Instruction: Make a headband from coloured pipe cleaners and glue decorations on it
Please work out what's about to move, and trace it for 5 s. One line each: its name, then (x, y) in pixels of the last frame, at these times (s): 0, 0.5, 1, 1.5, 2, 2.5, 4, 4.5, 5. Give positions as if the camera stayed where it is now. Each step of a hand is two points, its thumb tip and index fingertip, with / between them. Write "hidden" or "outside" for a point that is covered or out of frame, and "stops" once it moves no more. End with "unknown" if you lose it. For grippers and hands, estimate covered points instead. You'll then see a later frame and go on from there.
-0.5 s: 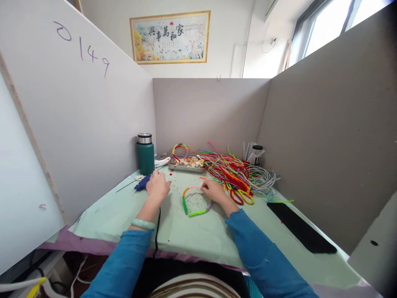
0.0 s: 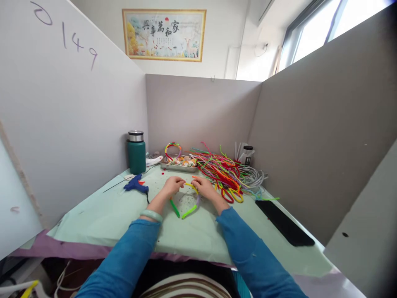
orange pipe cleaner: (194, 176) (194, 176) (196, 181) (182, 176) (178, 180) (177, 179) (177, 179) (178, 179) (178, 183)
red-handled scissors: (226, 195) (226, 195) (226, 195) (226, 195) (226, 195) (213, 189) (206, 182) (193, 185) (191, 186)
left hand: (185, 182)/(187, 185) (185, 186)/(186, 188) (186, 190)/(187, 191) (184, 174)/(183, 175) (181, 176)/(180, 178) (182, 176)/(183, 177) (181, 175)/(181, 177) (184, 176)/(182, 178) (184, 181)/(184, 181)
right hand: (193, 182)/(193, 186) (212, 173)/(209, 176) (211, 185)/(209, 185) (190, 187)/(189, 189) (208, 177)/(209, 180) (228, 193)/(228, 190) (200, 179)/(201, 173) (189, 188)/(191, 181) (186, 188)/(188, 182)

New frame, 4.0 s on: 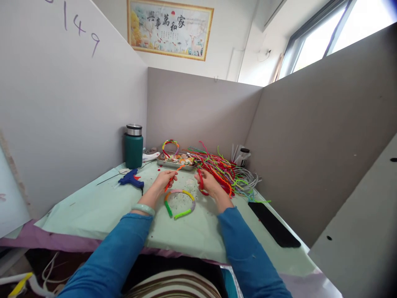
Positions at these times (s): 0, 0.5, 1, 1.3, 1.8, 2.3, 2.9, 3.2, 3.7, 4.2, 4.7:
orange pipe cleaner: (173, 176) (175, 176) (174, 180) (174, 180) (171, 181) (177, 180) (184, 179) stops
red-handled scissors: (202, 181) (189, 183) (187, 184) (187, 184) (202, 184) (213, 191) stops
right hand: (196, 177)/(197, 172) (184, 186)/(187, 179) (181, 186)/(184, 180) (181, 185)/(181, 182) (202, 183)/(203, 180) (192, 176)/(189, 174) (186, 181)/(187, 182) stops

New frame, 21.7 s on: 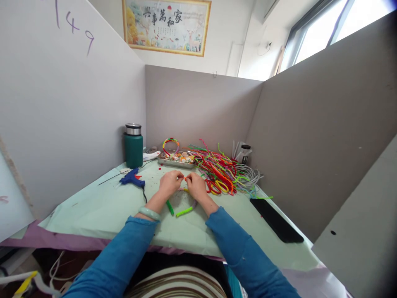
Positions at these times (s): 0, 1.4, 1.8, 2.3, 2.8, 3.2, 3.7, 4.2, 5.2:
left hand: (182, 178)/(183, 178) (185, 177)/(185, 178) (187, 177)/(185, 176) (183, 179)/(186, 179) (187, 176)/(185, 176) (187, 177)/(185, 178) (185, 177)/(185, 177) (184, 177)/(184, 179) (183, 189)/(181, 188)

